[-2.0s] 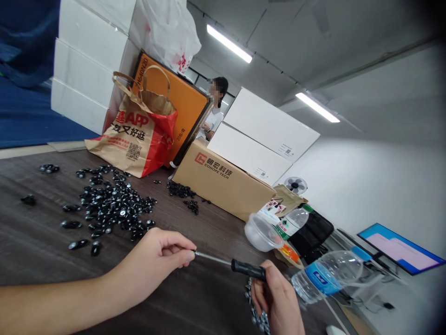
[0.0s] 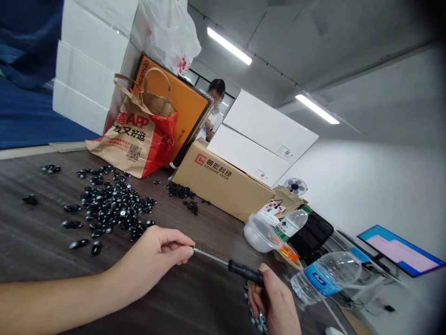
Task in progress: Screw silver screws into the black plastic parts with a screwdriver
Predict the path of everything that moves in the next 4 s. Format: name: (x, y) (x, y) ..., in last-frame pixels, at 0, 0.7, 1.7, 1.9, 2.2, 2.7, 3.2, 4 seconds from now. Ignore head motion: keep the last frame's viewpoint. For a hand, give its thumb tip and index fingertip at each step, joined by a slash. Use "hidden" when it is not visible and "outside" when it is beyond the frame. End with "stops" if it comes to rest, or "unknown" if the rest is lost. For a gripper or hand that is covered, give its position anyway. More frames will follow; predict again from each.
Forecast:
black-handled screwdriver: (233, 266) (230, 264) (235, 267) (234, 265) (235, 270) (238, 273) (193, 313) (193, 313)
black plastic part: (188, 248) (189, 245) (191, 252) (191, 251) (192, 256) (193, 264) (188, 263) (196, 279)
silver screw: (194, 249) (195, 247) (196, 254) (196, 252) (196, 257) (198, 266) (192, 262) hidden
left hand: (194, 249)/(197, 253) (194, 246)/(197, 250) (195, 255)/(199, 261) (195, 254)/(198, 261) (196, 259)/(201, 264) (194, 260)/(202, 261) (196, 269)/(192, 271) (199, 293)/(202, 275)
right hand: (266, 266)/(256, 284) (262, 267)/(252, 277) (267, 264)/(255, 281) (263, 267)/(254, 272) (264, 265)/(259, 293) (263, 260)/(268, 299) (246, 268)/(251, 276) (269, 266)/(267, 266)

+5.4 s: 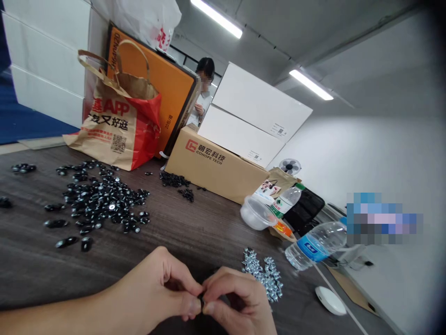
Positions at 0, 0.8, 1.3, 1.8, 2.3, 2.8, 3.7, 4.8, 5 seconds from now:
black-handled screwdriver: hidden (190, 289) (224, 264) (227, 255) (231, 246) stops
black plastic part: (200, 299) (197, 266) (182, 232) (183, 232) (183, 235) (180, 228) (184, 233) (185, 236) (185, 237)
silver screw: (203, 299) (199, 265) (186, 231) (187, 232) (188, 236) (184, 228) (189, 234) stops
left hand: (199, 312)/(203, 316) (199, 271)/(201, 260) (189, 235)/(188, 230) (189, 237)/(188, 232) (190, 241)/(189, 235) (186, 233)/(186, 227) (189, 237)/(189, 233) (191, 242)/(195, 233) (192, 244)/(196, 235)
right hand: (202, 308)/(203, 303) (219, 289)/(212, 265) (253, 262)/(245, 252) unknown

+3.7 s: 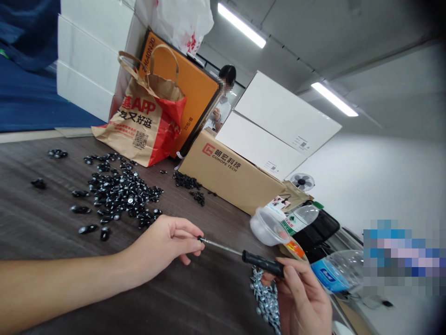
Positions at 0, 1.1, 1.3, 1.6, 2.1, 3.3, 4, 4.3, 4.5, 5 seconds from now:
black-handled screwdriver: (247, 257) (248, 258) (247, 258) (248, 260) (248, 263) (208, 334) stops
black plastic part: (199, 239) (201, 242) (200, 243) (200, 244) (199, 248) (193, 248) (202, 299) (207, 307) (209, 304) (212, 305)
silver screw: (203, 240) (205, 242) (205, 243) (205, 245) (203, 249) (195, 249) (204, 285) (210, 306) (216, 307) (217, 306)
left hand: (206, 244)/(204, 240) (207, 250)/(210, 240) (207, 252)/(210, 243) (206, 254)/(209, 245) (204, 257)/(208, 249) (196, 251)/(198, 251) (207, 318)/(212, 309) (209, 332)/(212, 305) (211, 324)/(211, 301) (213, 322)/(219, 313)
right hand: (286, 264)/(280, 261) (288, 266)/(281, 263) (288, 265)/(281, 262) (290, 269)/(283, 263) (292, 274)/(285, 266) (228, 279)/(229, 284) (208, 319)/(200, 304) (214, 319)/(208, 314) (216, 311)/(215, 312) (214, 310)/(214, 308)

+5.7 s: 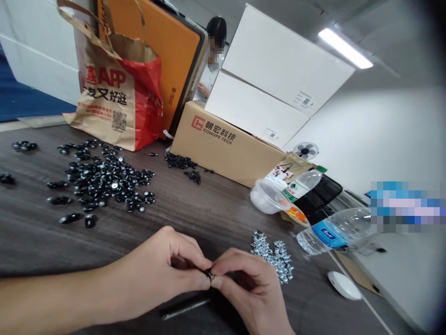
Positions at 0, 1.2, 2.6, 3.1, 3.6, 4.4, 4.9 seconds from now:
black-handled screwdriver: (209, 300) (215, 286) (251, 252) (246, 233) (244, 234) (239, 231) (245, 214)
black plastic part: (208, 274) (192, 228) (194, 232) (191, 225) (190, 220) (189, 217) (184, 210)
silver screw: (211, 276) (197, 227) (200, 233) (198, 225) (197, 221) (196, 218) (189, 210)
left hand: (213, 284)/(218, 291) (197, 234)/(196, 230) (197, 238)/(197, 235) (196, 231)/(196, 230) (193, 225)/(196, 225) (192, 221)/(197, 220) (190, 215)/(192, 214)
right hand: (209, 278)/(211, 279) (229, 287)/(226, 274) (273, 256)/(275, 262) (283, 237)/(279, 231) (288, 235)/(268, 254) (272, 229)/(265, 248) (271, 223)/(263, 245)

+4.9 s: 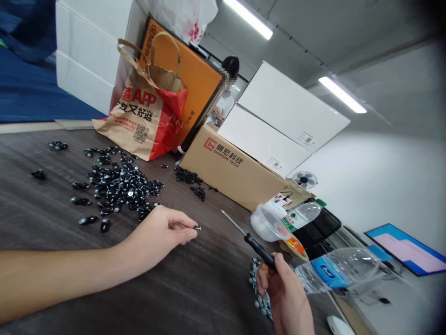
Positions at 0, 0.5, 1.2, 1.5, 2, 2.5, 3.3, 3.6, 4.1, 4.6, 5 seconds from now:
black-handled screwdriver: (249, 239) (248, 253) (245, 256) (246, 256) (245, 258) (262, 241) (247, 258) (246, 258) (245, 257) (243, 253) (243, 253)
black plastic part: (194, 227) (198, 231) (199, 232) (199, 235) (200, 238) (194, 228) (198, 235) stops
silver screw: (199, 228) (202, 232) (203, 233) (204, 236) (205, 240) (199, 228) (202, 236) stops
left hand: (199, 233)/(201, 232) (202, 237)/(202, 233) (201, 238)/(203, 235) (201, 239)/(203, 237) (201, 242)/(204, 241) (198, 237)/(200, 234) (201, 240)/(203, 238) (201, 241)/(203, 238) (202, 242)/(205, 239) (202, 239)/(205, 237) (201, 239)/(207, 239)
right hand: (274, 252)/(265, 273) (282, 271)/(277, 258) (280, 272)/(274, 260) (282, 270)/(275, 258) (282, 261)/(268, 267) (284, 254)/(271, 275) (282, 273)/(277, 262) (281, 271)/(276, 261) (280, 263)/(267, 268) (276, 261)/(266, 262) (271, 262)/(265, 261)

